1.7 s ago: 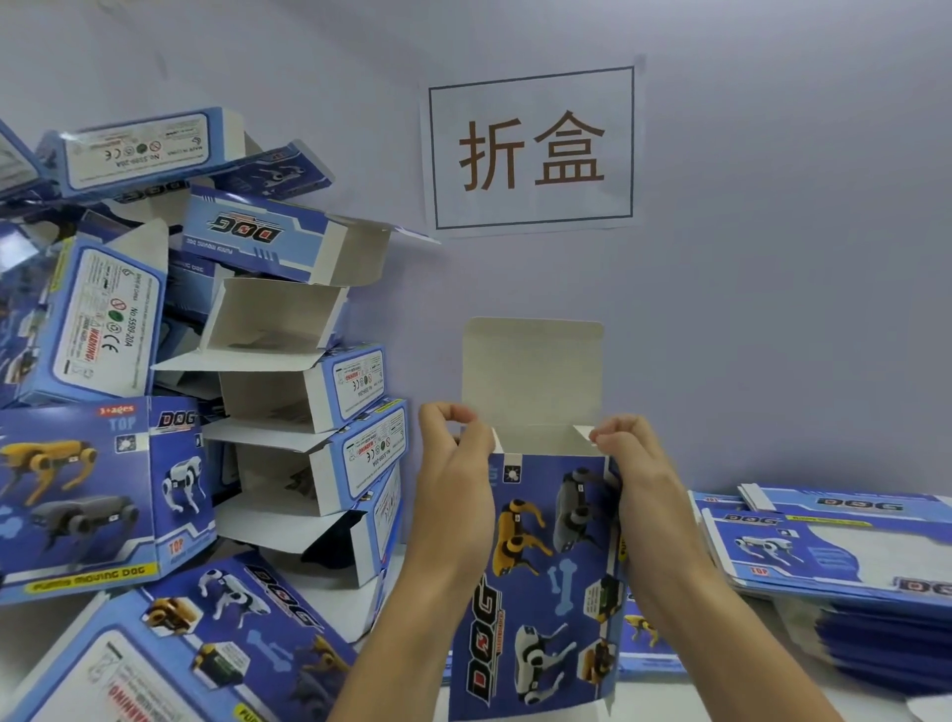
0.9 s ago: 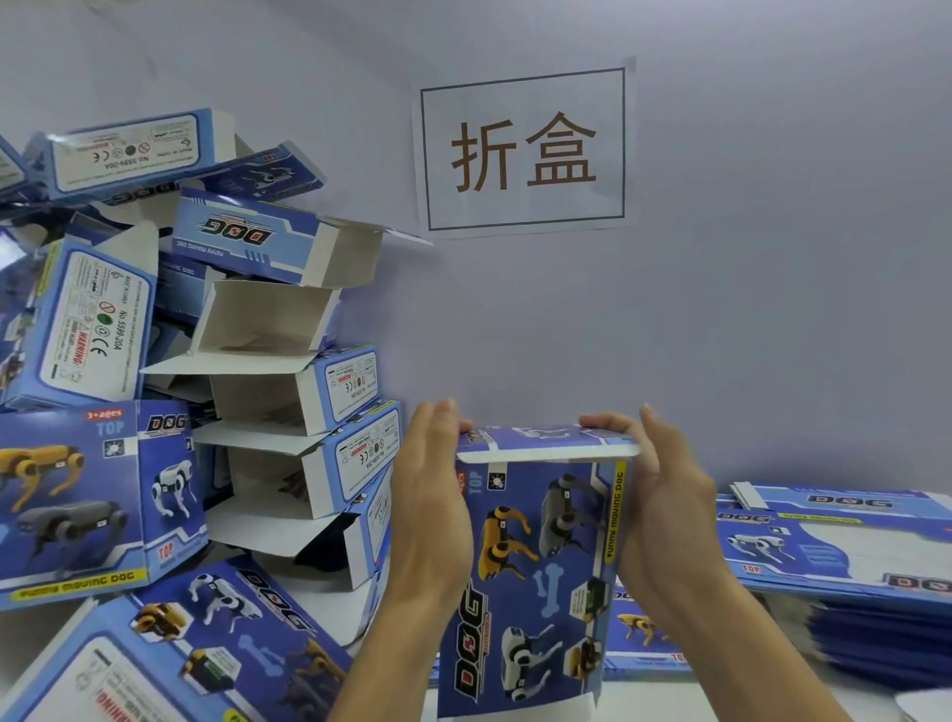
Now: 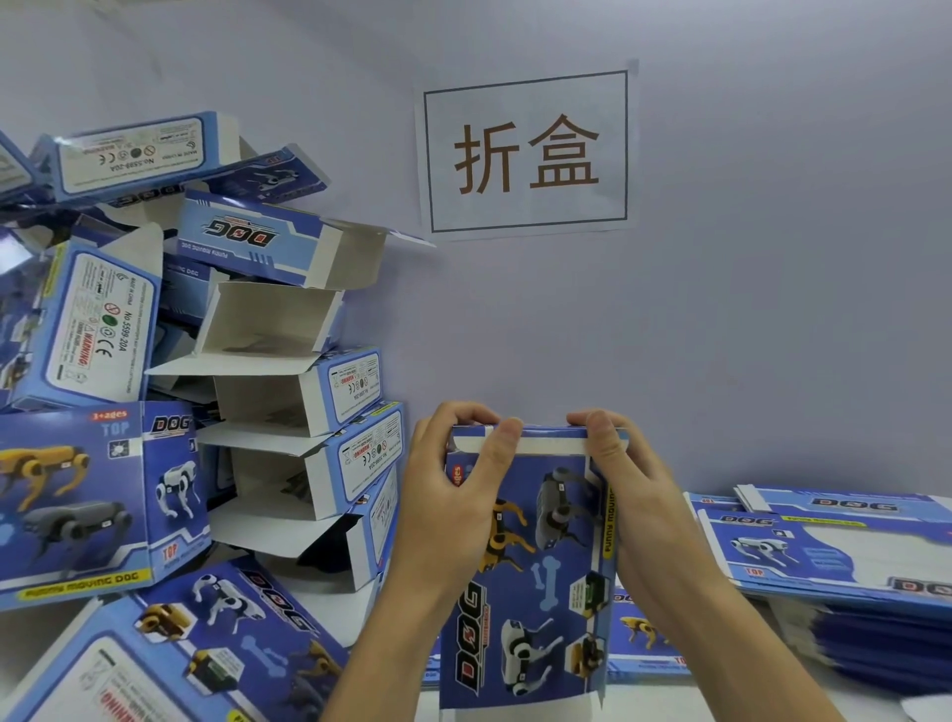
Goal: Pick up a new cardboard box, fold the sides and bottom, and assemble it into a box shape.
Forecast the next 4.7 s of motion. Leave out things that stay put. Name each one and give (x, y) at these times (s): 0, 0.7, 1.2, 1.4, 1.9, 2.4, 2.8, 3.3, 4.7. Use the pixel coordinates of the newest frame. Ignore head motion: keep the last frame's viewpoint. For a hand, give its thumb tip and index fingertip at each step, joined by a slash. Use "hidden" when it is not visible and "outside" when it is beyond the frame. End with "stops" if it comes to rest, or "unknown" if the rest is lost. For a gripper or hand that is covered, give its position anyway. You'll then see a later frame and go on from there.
blue robot dog toy box: (533, 573) (537, 570) (526, 570) (527, 569) (530, 562) (536, 564) (539, 563) (535, 560) (545, 537)
left hand: (512, 422)/(499, 419) (487, 421)/(512, 430) (471, 424)/(490, 432) (477, 418)/(493, 429) (505, 436)/(499, 432) (481, 429)/(502, 439) (470, 415)/(491, 434) (464, 420)/(492, 438) (536, 402)/(534, 393)
right hand: (596, 423)/(559, 423) (591, 432)/(573, 434) (585, 444)/(563, 429) (584, 445)/(569, 435) (598, 454)/(583, 425) (605, 434)/(588, 421) (599, 447)/(585, 408) (592, 467)/(568, 406) (512, 512)/(550, 400)

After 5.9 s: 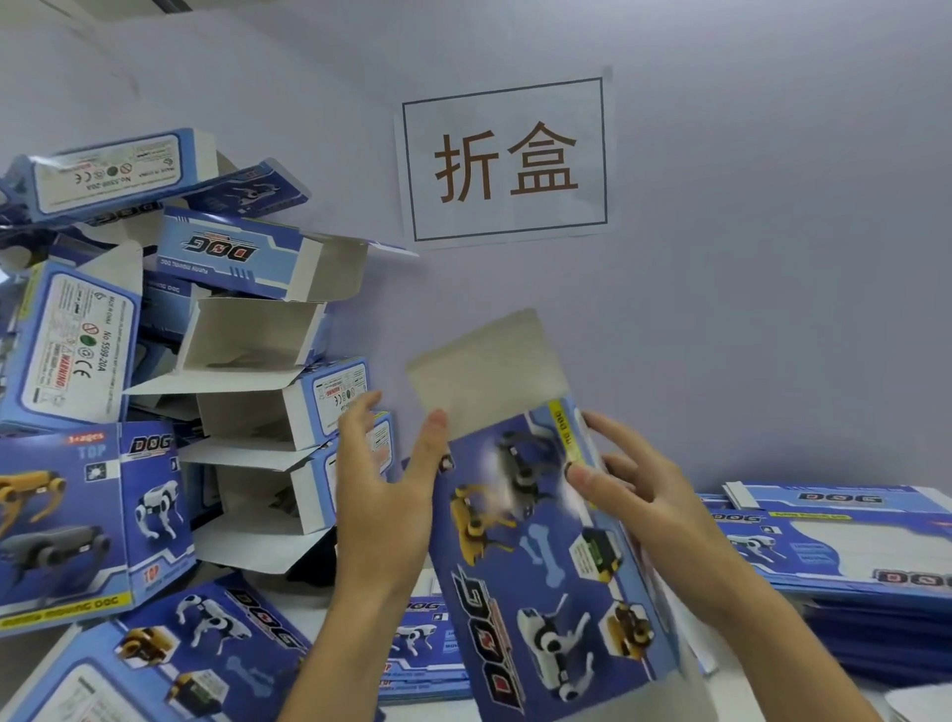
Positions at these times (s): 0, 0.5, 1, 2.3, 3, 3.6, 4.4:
blue robot dog toy box: (543, 558) (545, 568) (530, 593) (526, 581) (523, 576) (519, 575) (519, 559)
left hand: (447, 410)/(404, 384) (510, 443)/(475, 393) (456, 439)/(456, 409) (474, 439)/(494, 443) (461, 420)/(482, 435) (492, 460)/(481, 450) (517, 436)/(507, 405)
right hand: (581, 479)/(570, 407) (569, 429)/(571, 400) (579, 446)/(576, 408) (575, 459)/(567, 449) (581, 452)/(569, 445) (578, 465)/(573, 452) (525, 479)/(580, 378)

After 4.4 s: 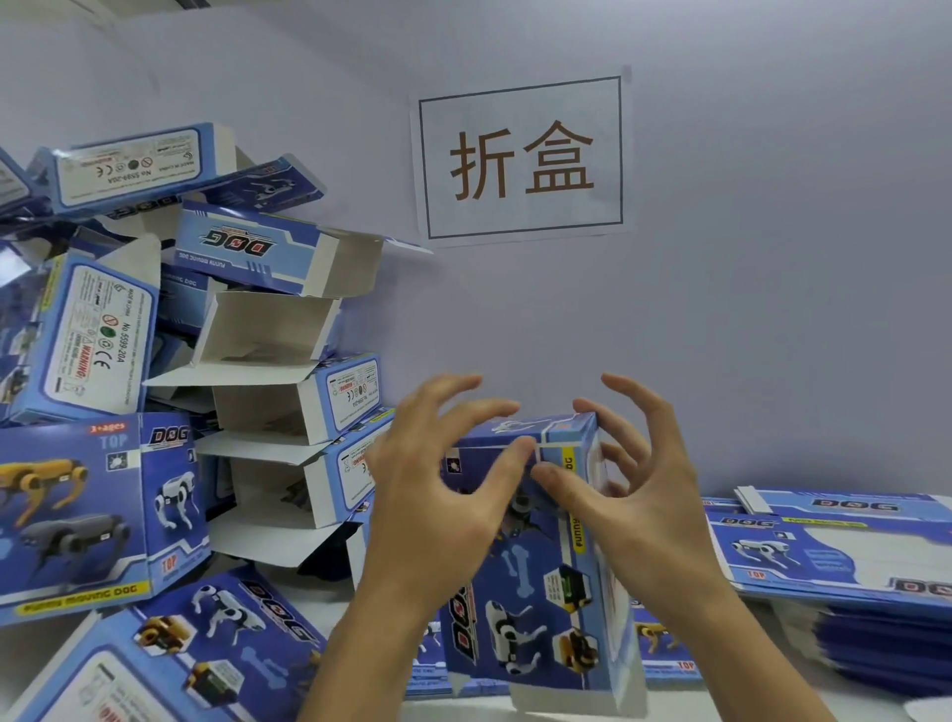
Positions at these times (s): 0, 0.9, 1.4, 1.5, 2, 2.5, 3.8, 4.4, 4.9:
blue robot dog toy box: (535, 558) (573, 558) (570, 553) (568, 555) (572, 560) (532, 506) (560, 561) (564, 584) (545, 596)
left hand: (536, 434)/(525, 403) (554, 460)/(541, 420) (551, 478)/(522, 446) (547, 481)/(519, 451) (568, 543)/(533, 411) (461, 442)/(448, 408) (458, 446)/(442, 399) (477, 451)/(499, 419) (460, 439)/(467, 479)
right hand: (543, 477)/(599, 378) (516, 514)/(551, 417) (525, 507)/(558, 428) (524, 505)/(559, 428) (522, 555)/(535, 418) (497, 503)/(496, 424) (574, 494)/(570, 434) (590, 470)/(587, 406) (554, 471)/(547, 429)

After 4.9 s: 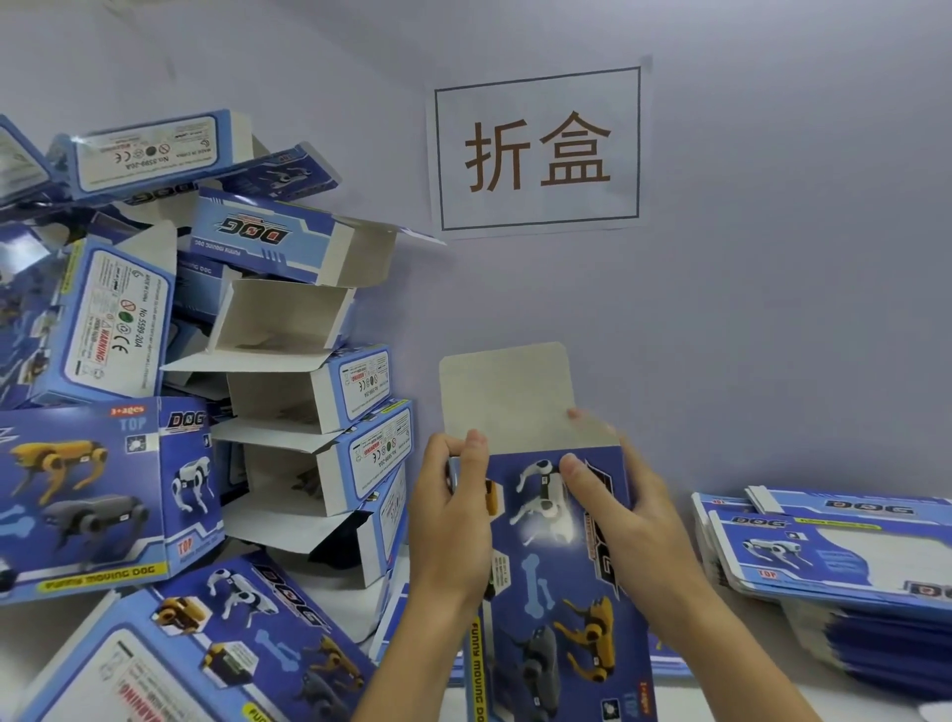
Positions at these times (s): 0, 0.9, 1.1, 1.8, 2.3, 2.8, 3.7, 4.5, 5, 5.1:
blue robot dog toy box: (558, 588) (560, 632) (554, 640) (556, 640) (562, 638) (597, 625) (614, 637) (623, 623) (584, 442) (588, 427)
left hand: (474, 430)/(480, 470) (494, 500)/(498, 484) (486, 514)/(468, 473) (467, 506)/(499, 497) (455, 502)/(472, 471) (504, 462)/(530, 478) (525, 474)/(526, 445) (513, 454)/(517, 430) (625, 476)/(572, 376) (620, 457)/(594, 360)
right hand: (569, 464)/(562, 421) (591, 498)/(584, 488) (581, 511)/(585, 474) (593, 510)/(580, 508) (620, 492)/(594, 469) (631, 468)/(597, 488) (606, 462)/(583, 441) (610, 479)/(602, 449) (690, 477)/(732, 463) (656, 488)/(684, 468)

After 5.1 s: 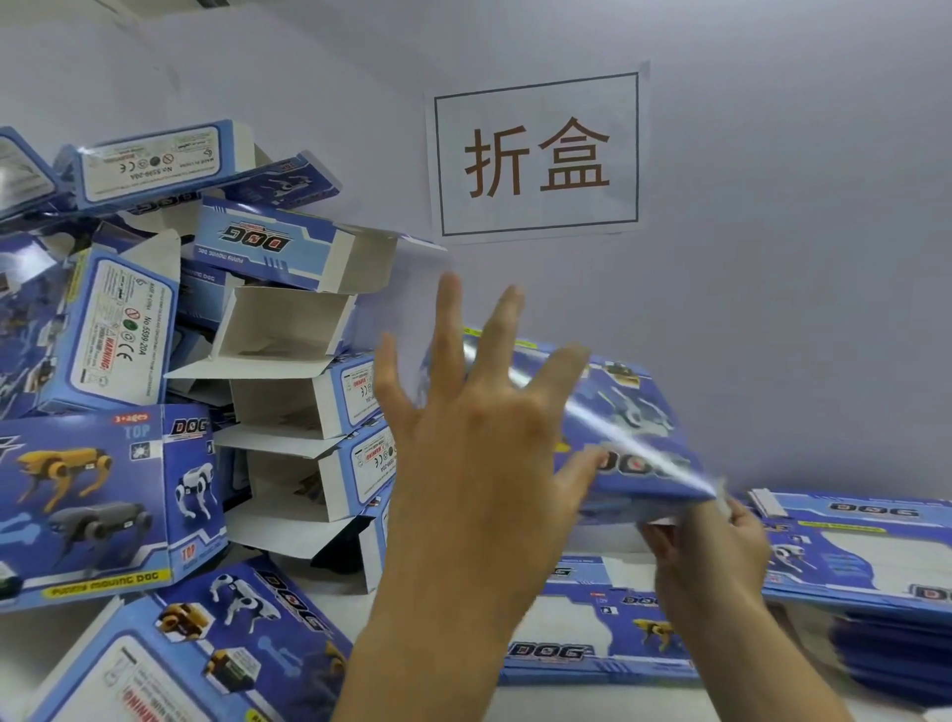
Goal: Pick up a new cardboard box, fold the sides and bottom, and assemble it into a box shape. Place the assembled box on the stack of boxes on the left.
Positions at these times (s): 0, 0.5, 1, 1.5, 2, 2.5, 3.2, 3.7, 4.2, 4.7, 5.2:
blue robot dog toy box: (588, 432) (276, 470) (336, 427) (334, 289) (8, 296) (32, 237) (190, 28) outside stops
blue robot dog toy box: (562, 622) (562, 622) (562, 622) (562, 622) (562, 622) (562, 622) (562, 622) (562, 622) (536, 621) (517, 548) (606, 566)
left hand: (618, 462)/(592, 365) (437, 434)/(481, 370) (515, 422)/(500, 362) (526, 283)/(540, 269) (237, 256)/(213, 234) (235, 183)/(243, 177) (351, 232)/(360, 205) (580, 568)/(552, 516) (555, 658)/(544, 639) (522, 556)/(525, 542) (571, 607)/(580, 583)
right hand: (657, 492)/(685, 472) (471, 511)/(481, 479) (516, 516)/(516, 461) (614, 412)/(589, 369) (613, 441)/(607, 383) (610, 450)/(598, 394) (594, 470)/(575, 416) (579, 546)/(572, 525) (563, 613)/(595, 579) (624, 557)/(669, 519) (636, 589)/(641, 582)

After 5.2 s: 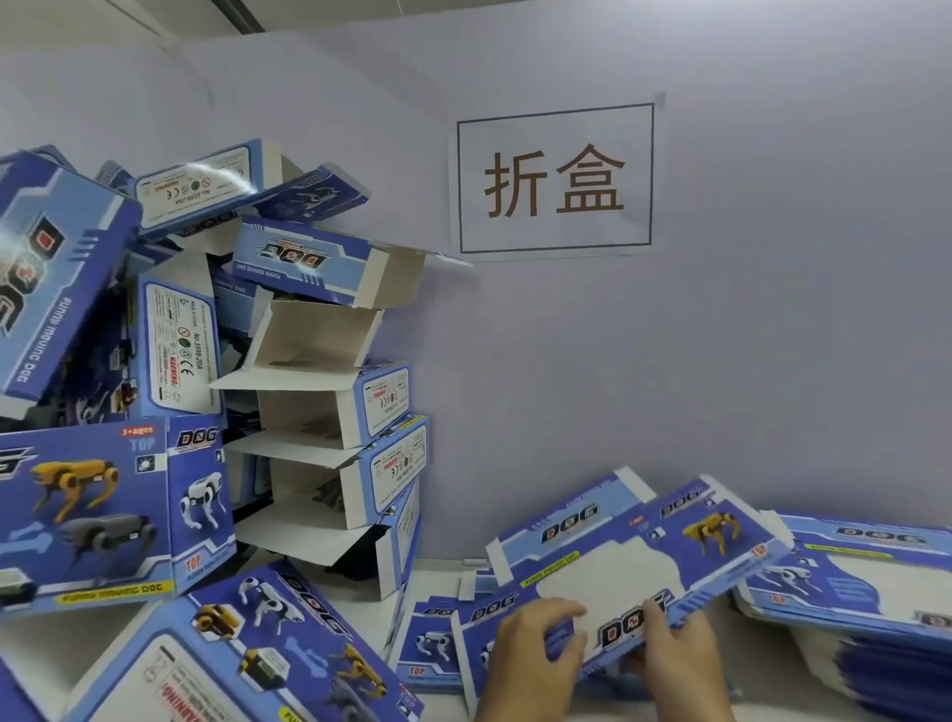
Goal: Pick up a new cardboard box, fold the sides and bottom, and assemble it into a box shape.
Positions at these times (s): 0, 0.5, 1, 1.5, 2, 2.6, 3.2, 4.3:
blue robot dog toy box: (617, 581) (614, 521) (567, 504) (603, 495) (591, 585) (622, 580) (595, 583) (521, 533)
left hand: (579, 621)/(589, 598) (544, 519)/(464, 467) (523, 500)/(500, 491) (581, 553)/(570, 480) (523, 543)/(532, 499) (500, 513)/(504, 490) (528, 485)/(501, 457) (540, 482)/(441, 463)
right hand: (643, 605)/(648, 599) (688, 474)/(667, 475) (622, 507)/(634, 461) (588, 500)/(571, 491) (609, 499)/(595, 467) (662, 502)/(654, 497) (634, 495)/(639, 467) (533, 481)/(530, 447)

